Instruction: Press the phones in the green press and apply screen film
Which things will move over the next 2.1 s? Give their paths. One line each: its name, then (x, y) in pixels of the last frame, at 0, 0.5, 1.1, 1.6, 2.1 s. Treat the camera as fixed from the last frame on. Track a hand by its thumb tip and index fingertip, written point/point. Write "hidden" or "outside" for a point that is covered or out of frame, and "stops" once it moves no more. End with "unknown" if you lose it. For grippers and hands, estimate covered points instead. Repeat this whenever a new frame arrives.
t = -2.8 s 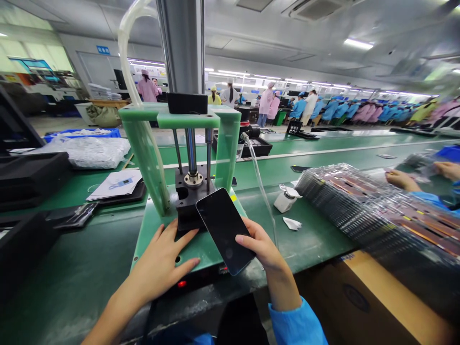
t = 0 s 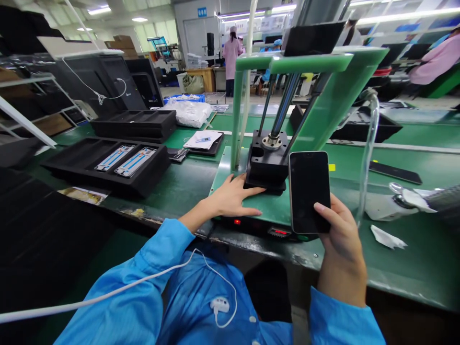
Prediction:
black-screen phone with yellow tab: (310, 192) (311, 192) (313, 191) (361, 261) (270, 170)
black-screen phone with yellow tab: hidden hidden hidden (267, 177) (191, 205)
left hand: (260, 215)/(265, 189) (260, 213)/(265, 189) (264, 207)/(264, 185) (264, 173)/(266, 167) (181, 225)/(196, 206)
right hand: (312, 202)/(310, 191) (314, 202)/(310, 190) (317, 203)/(315, 191) (370, 268)/(359, 242) (273, 170)/(271, 160)

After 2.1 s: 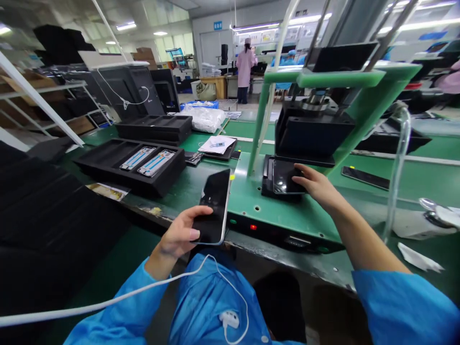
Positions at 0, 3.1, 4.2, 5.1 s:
black-screen phone with yellow tab: (366, 177) (233, 132) (338, 206) (343, 204)
left hand: (205, 224)/(217, 208) (231, 130)/(229, 133) (267, 194)/(267, 197) (270, 213)/(274, 194)
right hand: (292, 177)/(290, 167) (315, 238)/(327, 218) (339, 208)/(337, 201) (347, 211)/(345, 202)

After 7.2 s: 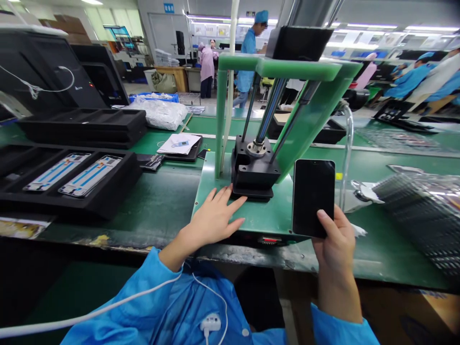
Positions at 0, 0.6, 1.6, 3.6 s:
right hand: (317, 209)/(316, 199) (317, 210)/(317, 200) (319, 210)/(320, 200) (309, 200)/(311, 201)

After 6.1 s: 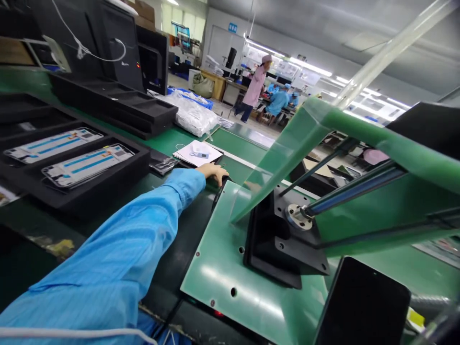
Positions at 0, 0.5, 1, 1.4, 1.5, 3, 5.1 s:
black-screen phone with yellow tab: hidden hidden hidden hidden hidden (276, 241) (33, 121)
black-screen phone with yellow tab: hidden hidden (366, 325) (363, 332) (364, 333) outside hidden
black-screen phone with yellow tab: (225, 179) (234, 173) (187, 179) (182, 213) (182, 212) (180, 219) (180, 219)
left hand: (220, 186)/(228, 179) (225, 176)/(231, 167) (176, 197)/(174, 178) (175, 231)/(169, 209) (176, 231)/(169, 209) (284, 251)/(283, 240) (1, 125)/outside

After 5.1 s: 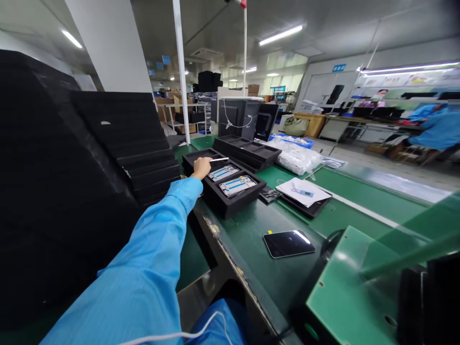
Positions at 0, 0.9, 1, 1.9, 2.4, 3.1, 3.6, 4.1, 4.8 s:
black-screen phone with yellow tab: (289, 243) (293, 242) (291, 240) outside hidden hidden hidden hidden hidden
left hand: (214, 162)/(212, 159) (290, 255)/(287, 226) (288, 255)/(287, 238) outside outside outside outside outside outside

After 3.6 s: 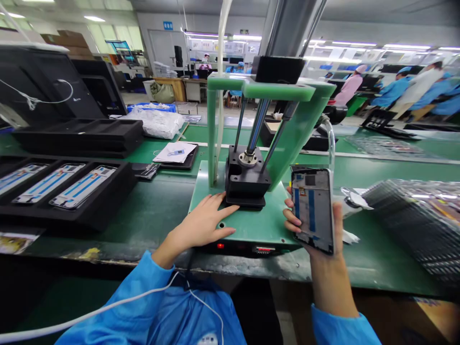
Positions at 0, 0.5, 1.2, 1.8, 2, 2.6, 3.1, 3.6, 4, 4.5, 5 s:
black-screen phone with yellow tab: (313, 209) (295, 212) (294, 212) (299, 211) (299, 211) (300, 212) (300, 214) (299, 214) stops
right hand: (341, 201)/(291, 188) (301, 210)/(291, 190) (302, 210)/(294, 197) (302, 210)/(296, 197) (302, 209)/(295, 197) (301, 208)/(296, 198) (300, 212)/(294, 197) (300, 212)/(294, 197) (300, 211)/(293, 197) (300, 211)/(294, 197) (299, 213)/(290, 198)

